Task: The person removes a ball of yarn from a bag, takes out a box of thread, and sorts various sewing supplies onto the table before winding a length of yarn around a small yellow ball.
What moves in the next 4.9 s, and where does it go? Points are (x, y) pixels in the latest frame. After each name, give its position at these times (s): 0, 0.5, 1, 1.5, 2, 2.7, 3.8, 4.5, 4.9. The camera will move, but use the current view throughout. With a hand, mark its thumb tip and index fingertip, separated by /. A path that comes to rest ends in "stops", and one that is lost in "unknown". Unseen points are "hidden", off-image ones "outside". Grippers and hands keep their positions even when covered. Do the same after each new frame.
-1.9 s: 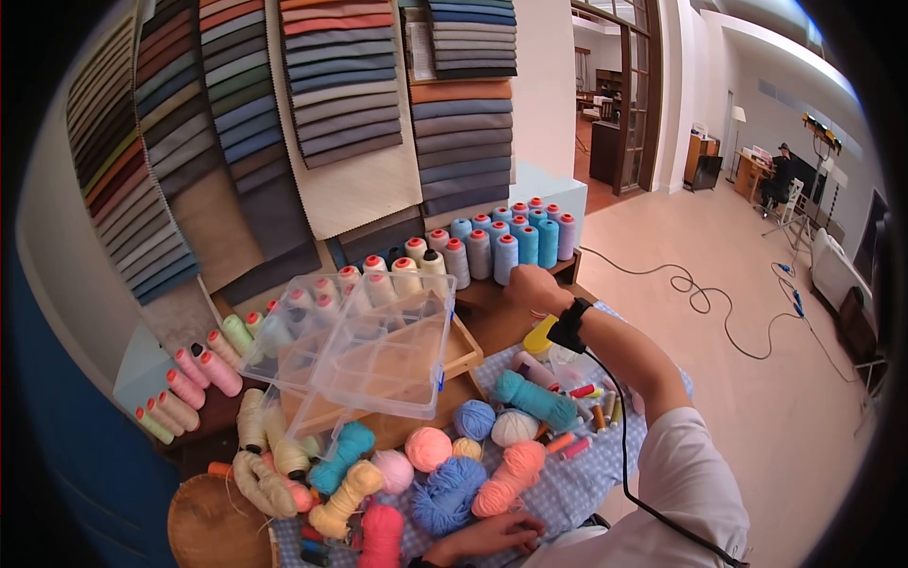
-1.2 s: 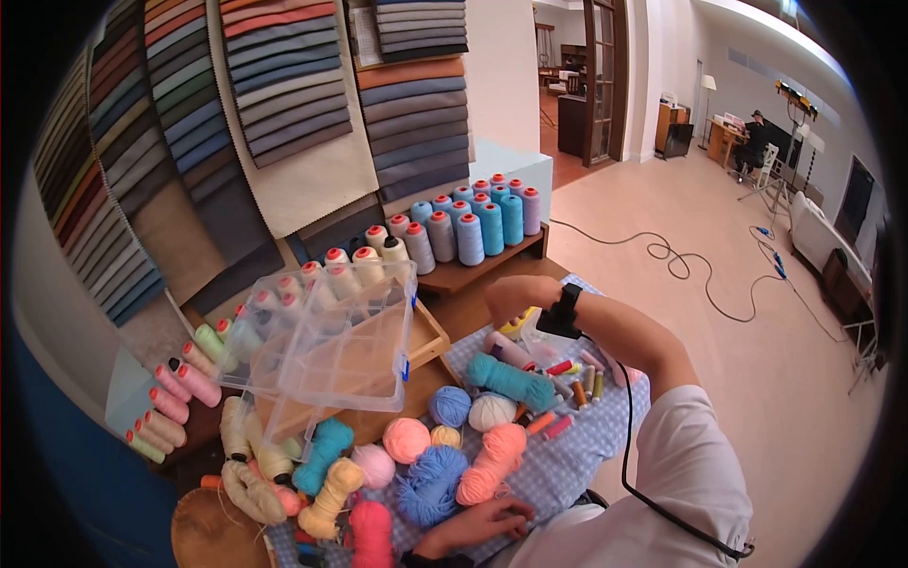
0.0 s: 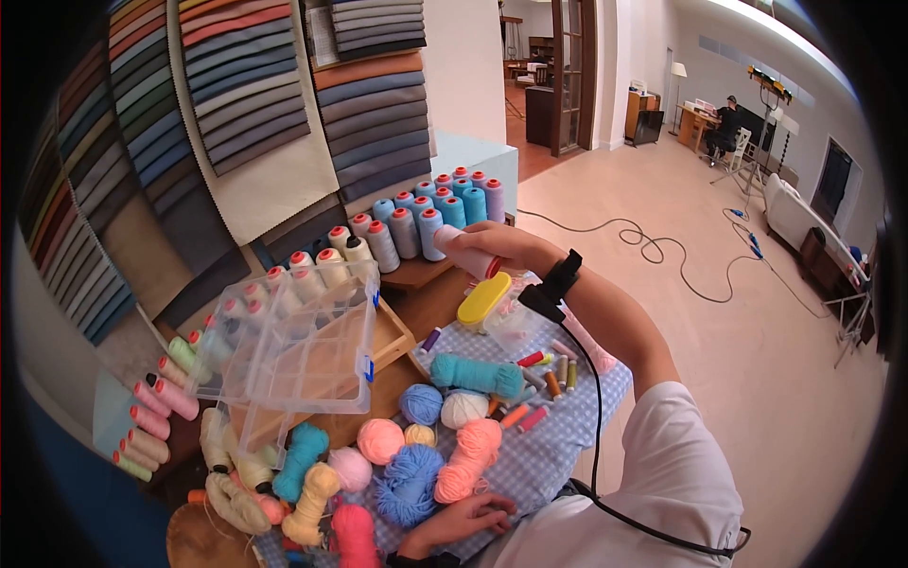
pale pink thread cone: (465, 251) (455, 252) (426, 263) (405, 251) (416, 240) (410, 248) stops
twisted cream yarn hank: (237, 504) (237, 504) (237, 504) (237, 504) (237, 504) (237, 504) (230, 493) (239, 526) outside
left hand: (502, 516)/(511, 506) (503, 515)/(513, 507) (505, 514)/(517, 506) (510, 514)/(517, 506) (513, 509)/(520, 502) (513, 522)/(517, 506) (253, 499)/(235, 503) (232, 546)/(229, 542) outside
right hand: (450, 241)/(451, 252) (447, 238)/(444, 250) (419, 269)/(420, 257) (404, 260)/(415, 231) (419, 258)/(430, 252) (461, 473)/(443, 467) (430, 472)/(428, 468) stops

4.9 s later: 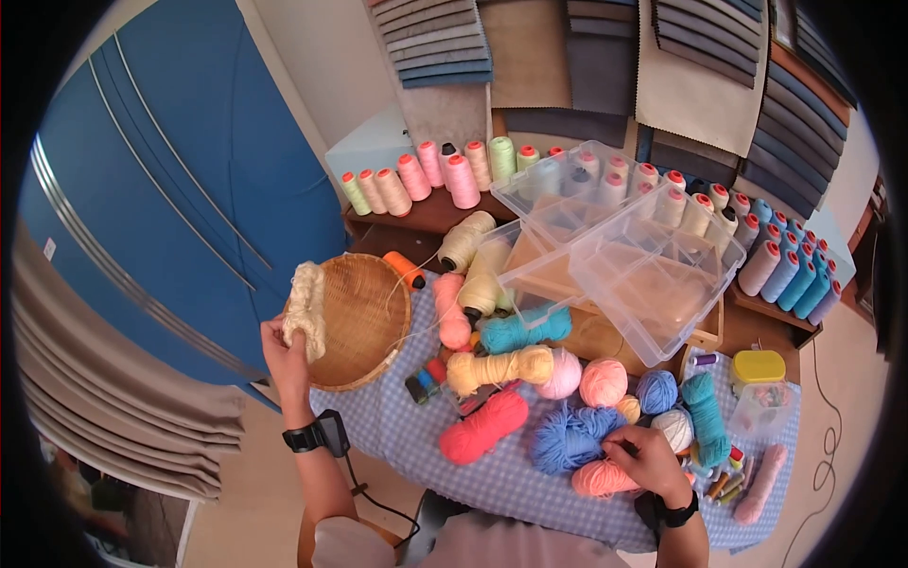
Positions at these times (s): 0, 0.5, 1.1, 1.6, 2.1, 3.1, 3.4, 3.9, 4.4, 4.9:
twisted cream yarn hank: (305, 310) (372, 353) (377, 330) (365, 349) (365, 349) (365, 349) (365, 349) (369, 344) (449, 375) (574, 399)
yellow yarn skein: (499, 368) (499, 368) (499, 368) (499, 368) (510, 354) (506, 351) stops
left hand: (297, 328)/(291, 324) (370, 360)/(360, 343) (384, 349)/(370, 326) (480, 390)/(474, 346) (509, 379)/(505, 346) (501, 381)/(492, 348) (481, 380)/(474, 344) (384, 354)/(371, 332) (450, 403)/(454, 351) (564, 421)/(584, 372)

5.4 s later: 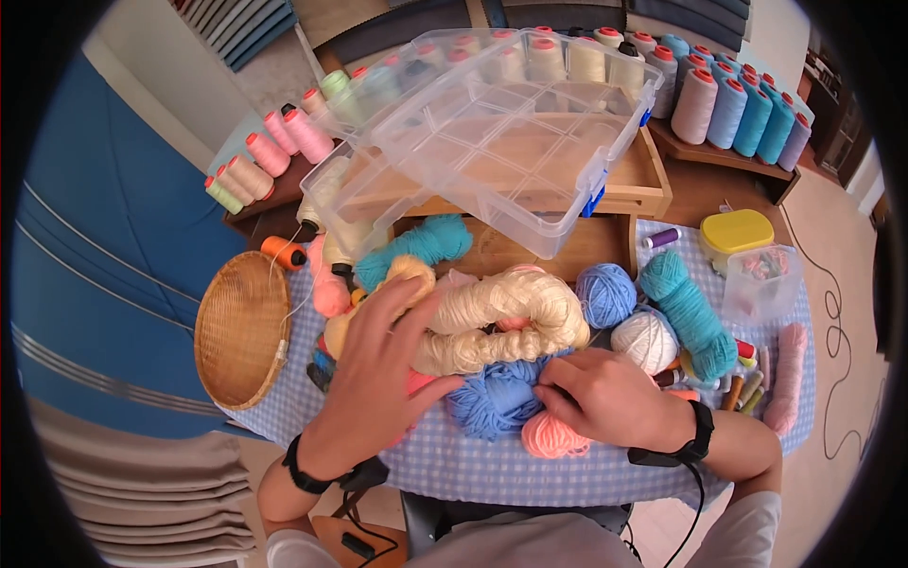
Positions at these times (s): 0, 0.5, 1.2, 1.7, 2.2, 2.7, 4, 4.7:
hot pink yarn skein: (424, 381) (404, 393) (222, 404) (252, 353) (238, 352) (183, 356) stops
peach yarn skein: (326, 277) (326, 277) (326, 277) (326, 277) (326, 277) (323, 266) (224, 325) (212, 325)
left hand: (452, 387)/(442, 302) (414, 427)/(377, 378) (248, 430)/(219, 391) (271, 358)/(261, 331) (257, 333)/(229, 311) (345, 293)/(311, 280) (202, 355)/(207, 339) (196, 372)/(205, 344)

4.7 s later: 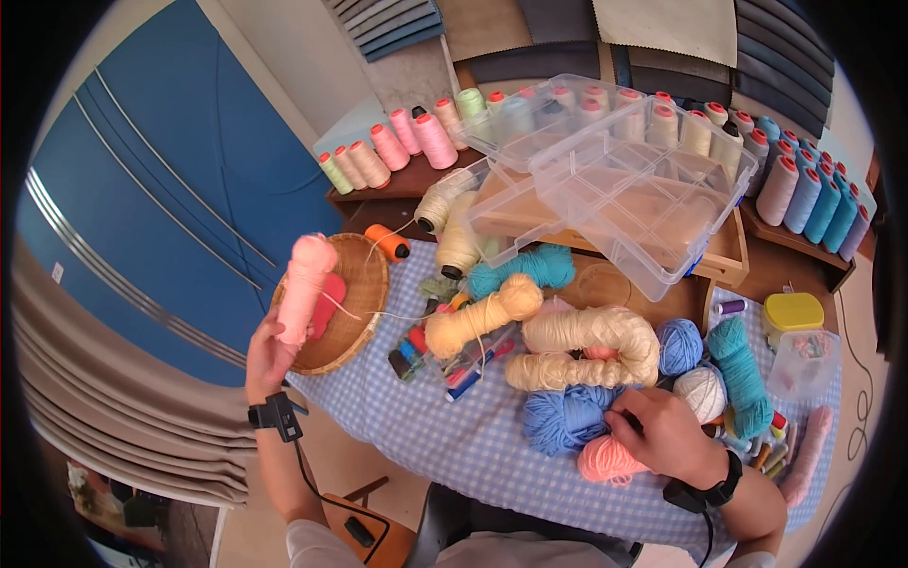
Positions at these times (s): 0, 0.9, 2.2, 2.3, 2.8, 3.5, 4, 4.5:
peach yarn skein: (304, 288) (328, 298) (309, 303) (316, 305) (339, 314) (341, 310) (356, 298) (356, 298)
yellow yarn skein: (484, 315) (484, 315) (484, 315) (484, 315) (484, 315) (484, 315) (490, 312) (366, 294)
left hand: (279, 326)/(293, 304) (322, 331)/(308, 315) (325, 307)/(318, 281) (329, 306)/(314, 283) (344, 321)/(306, 282) (342, 324)/(307, 276) (479, 358)/(476, 309) (362, 330)/(349, 299)

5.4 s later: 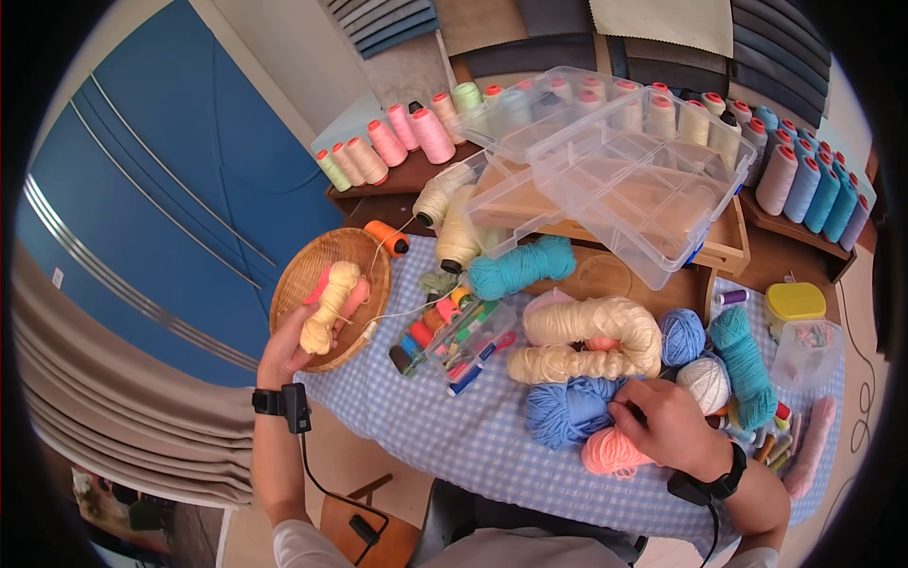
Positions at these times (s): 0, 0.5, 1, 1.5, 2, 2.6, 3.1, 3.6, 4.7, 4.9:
yellow yarn skein: (331, 307) (328, 305) (343, 305) (353, 314) stops
turquoise yarn skein: (522, 266) (522, 266) (522, 266) (522, 266) (522, 266) (531, 264) (444, 291) (300, 271) (307, 280) (307, 280)
left hand: (315, 303)/(331, 306) (320, 298)/(334, 306) (335, 308)/(340, 305) (349, 321)/(338, 316) (355, 331)/(340, 307) (515, 316)/(514, 260) (423, 326)/(419, 279) (293, 294)/(283, 274) (483, 251)/(454, 231) (475, 253)/(444, 232)

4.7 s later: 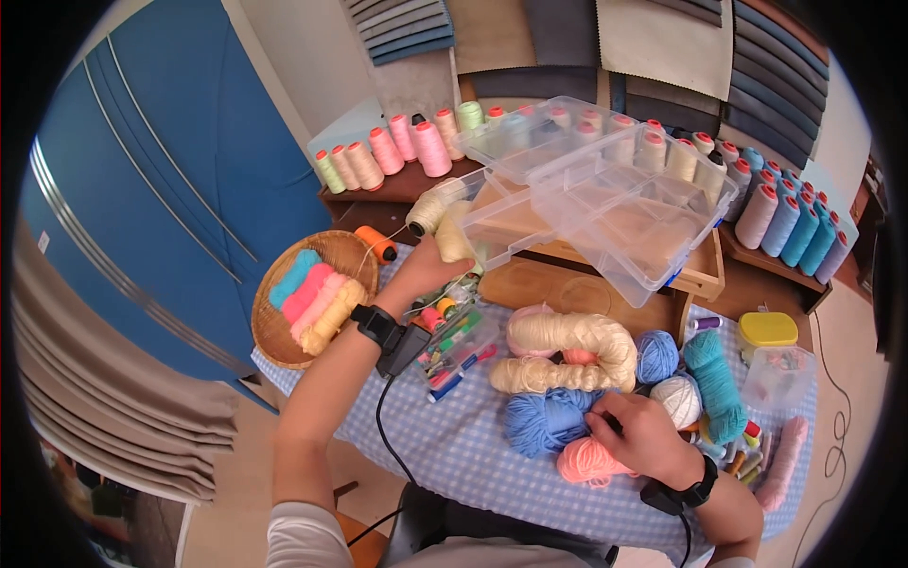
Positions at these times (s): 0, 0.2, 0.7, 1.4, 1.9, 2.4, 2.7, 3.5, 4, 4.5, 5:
large pale yellow thread cone: (454, 233) (451, 234) (359, 297) outside (473, 505) (512, 333) (512, 413) (611, 260) (630, 431) (649, 362) (606, 242)
left hand: (472, 264)/(444, 244) (464, 266)/(435, 244) (336, 322)/(354, 302) outside/(513, 528) (329, 521)/(489, 505) (471, 393)/(474, 304) (420, 408)/(520, 284) (513, 232)/(566, 233) (580, 330)/(623, 336) (615, 339)/(623, 308) (509, 209)/(532, 195)
right hand: (592, 422)/(603, 418) (592, 423)/(603, 419) (593, 423)/(605, 418) outside/(459, 491) (525, 495)/(509, 479) (535, 466)/(528, 449) (666, 378)/(645, 389) (675, 367)/(683, 308) (618, 440)/(624, 306) (735, 345)/(735, 333) (647, 503)/(634, 465)

